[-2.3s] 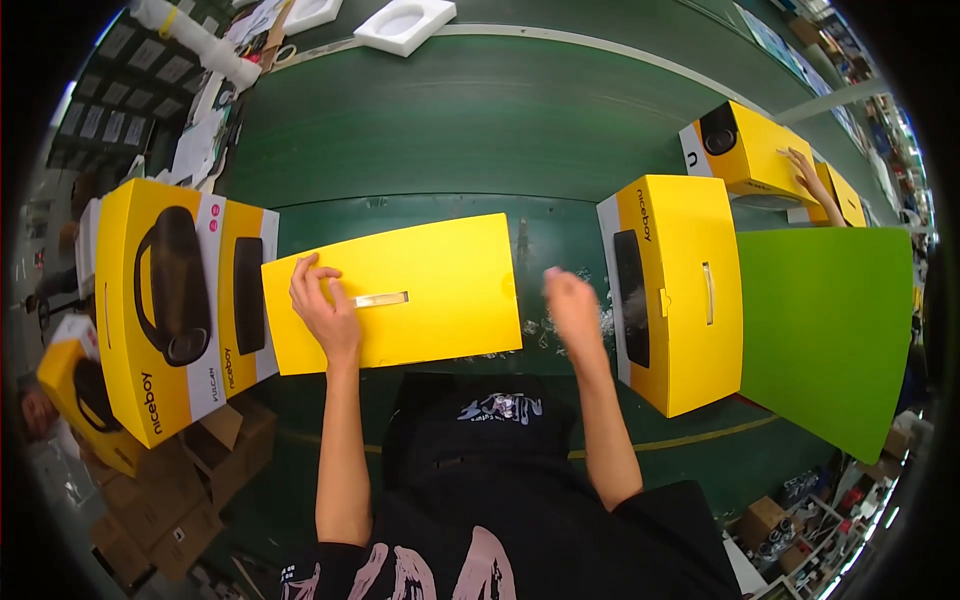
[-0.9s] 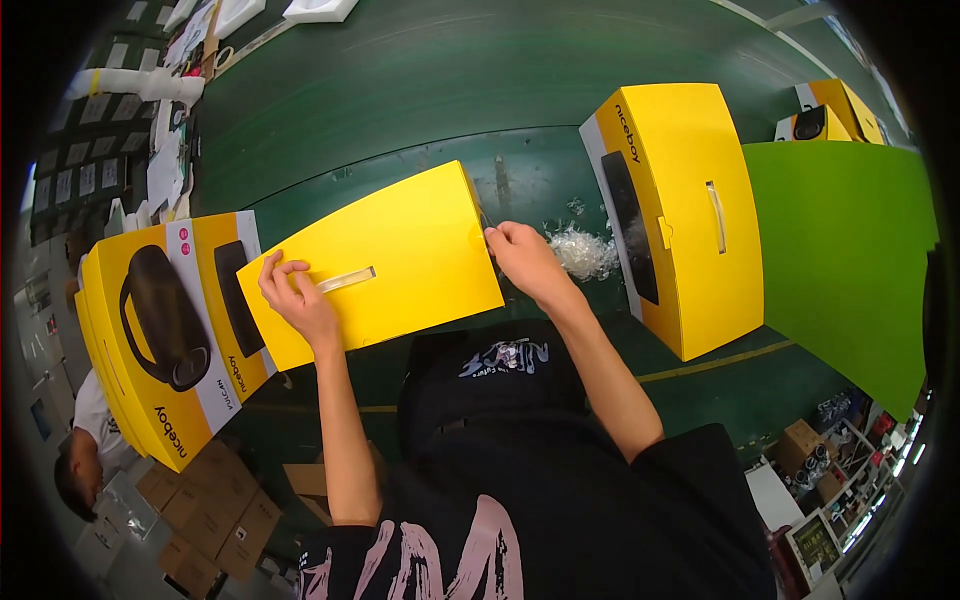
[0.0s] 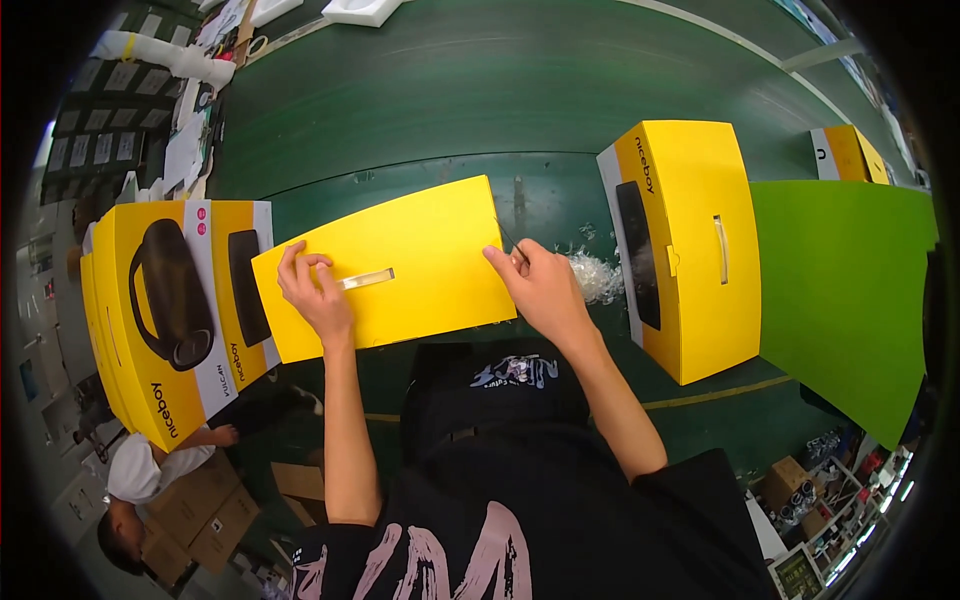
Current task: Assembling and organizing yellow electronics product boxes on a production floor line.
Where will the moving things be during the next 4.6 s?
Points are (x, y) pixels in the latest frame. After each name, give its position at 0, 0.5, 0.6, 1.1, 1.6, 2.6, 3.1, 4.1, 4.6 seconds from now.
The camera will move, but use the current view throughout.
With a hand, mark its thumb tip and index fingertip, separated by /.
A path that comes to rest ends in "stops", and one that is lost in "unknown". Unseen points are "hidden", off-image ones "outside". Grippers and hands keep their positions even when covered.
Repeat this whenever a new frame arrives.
yellow speaker box with handle: (387, 268) (390, 271) (391, 272) (388, 271) (391, 273) (393, 274) (385, 270) (398, 54) (449, 49)
thin dark metal tool: (492, 252) (485, 259) (485, 265) (488, 249) (490, 232) hidden hidden hidden hidden
left hand: (319, 263)/(324, 264) (324, 261)/(328, 263) (328, 258)/(329, 260) (329, 257)/(331, 259) (326, 260)/(331, 262) (330, 263)/(332, 267) (374, 257)/(374, 270) (363, 15)/(358, 16) (337, 380)/(343, 382)
right hand: (493, 252)/(523, 274) (502, 279)/(510, 240) (501, 276)/(510, 243) (516, 158)/(533, 157) (499, 244)/(519, 222) (631, 141)/(620, 155) (591, 253)/(591, 248) (551, 296)/(581, 262) (620, 300)/(620, 295)

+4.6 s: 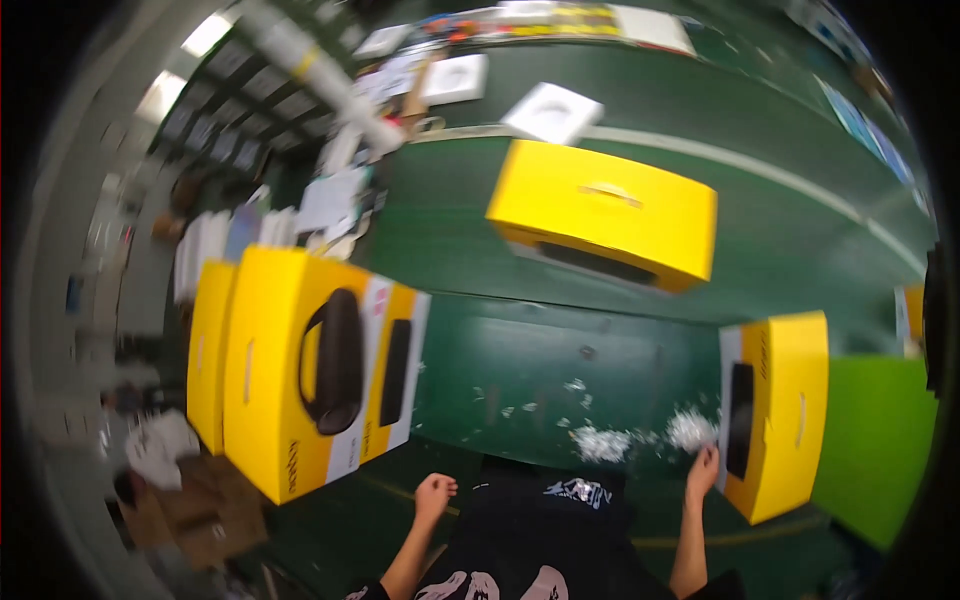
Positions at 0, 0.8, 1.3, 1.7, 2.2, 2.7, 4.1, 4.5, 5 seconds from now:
yellow speaker box with handle: (305, 369) (271, 383) (349, 411) (551, 418) (604, 440) (608, 433) (570, 432) (564, 433) hidden
thin dark metal tool: hidden hidden hidden hidden (659, 445) (658, 442) hidden (676, 411) (675, 408)
left hand: (444, 476)/(449, 479) (272, 451)/(280, 426) (281, 447)/(286, 426) (431, 352)/(454, 352) (529, 404)/(529, 399) (558, 414)/(553, 408) (568, 410)/(558, 374) (570, 408)/(560, 375) unknown
right hand: (704, 446)/(705, 441) (344, 221)/(354, 234) (542, 294)/(530, 288) (677, 445)/(673, 440) (666, 460)/(666, 449) (661, 456)/(659, 453) (673, 412)/(670, 432) (673, 417)/(677, 430) (680, 412)/(679, 423)

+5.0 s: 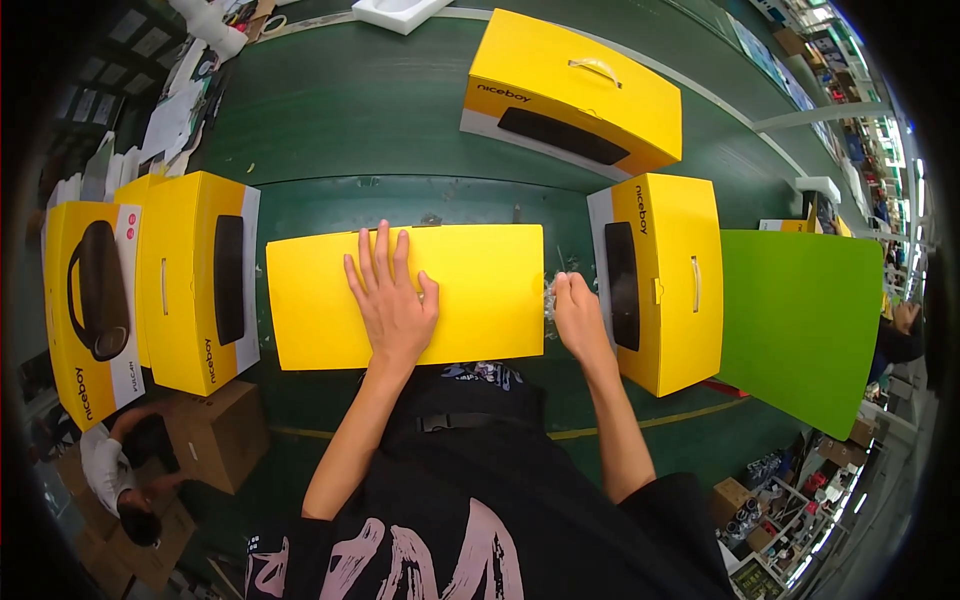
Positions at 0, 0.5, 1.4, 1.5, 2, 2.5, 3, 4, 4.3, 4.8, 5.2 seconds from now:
thin dark metal tool: (551, 269) (550, 266) (550, 267) (552, 268) (561, 266) (558, 265) (543, 268) (570, 288) (581, 297) (608, 364) (600, 396)
right hand: (558, 273)/(559, 289) (543, 276)/(548, 289) (535, 282)/(551, 296) (539, 282)/(552, 297) (557, 275)/(565, 304) (552, 278)/(557, 297) (549, 279)/(556, 302) (580, 239)/(573, 257) (566, 308)/(554, 316) (584, 375)/(555, 353) (576, 416)/(553, 349)

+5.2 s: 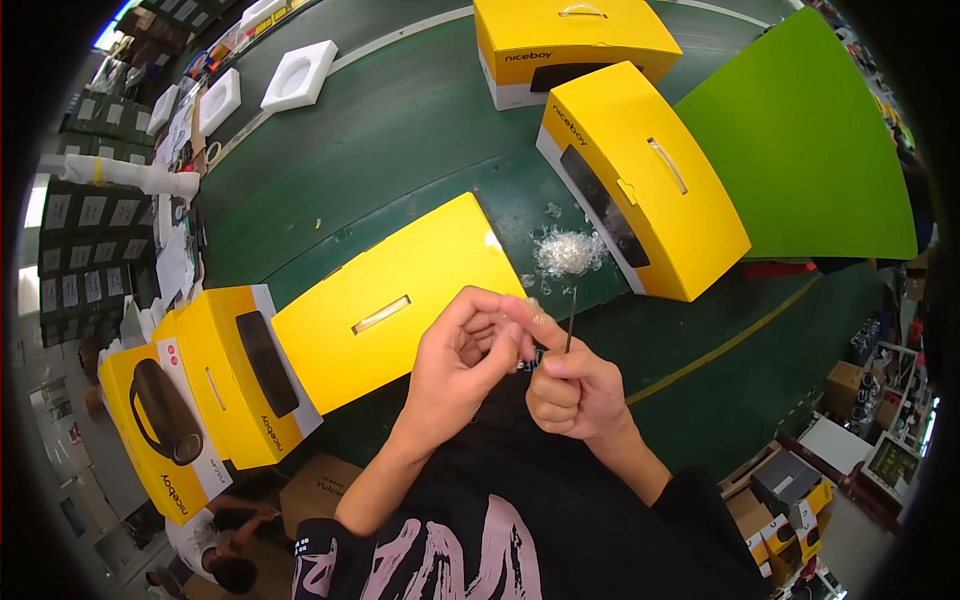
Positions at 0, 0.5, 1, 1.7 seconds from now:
thin dark metal tool: (570, 327) (527, 344) (523, 345) (556, 316)
left hand: (522, 333)/(520, 316) (491, 333)/(500, 328) (487, 325)/(498, 322) (460, 327)/(453, 274)
right hand: (549, 357)/(497, 299) (499, 372)/(477, 300) (495, 372)/(465, 312) (528, 336)/(487, 294)

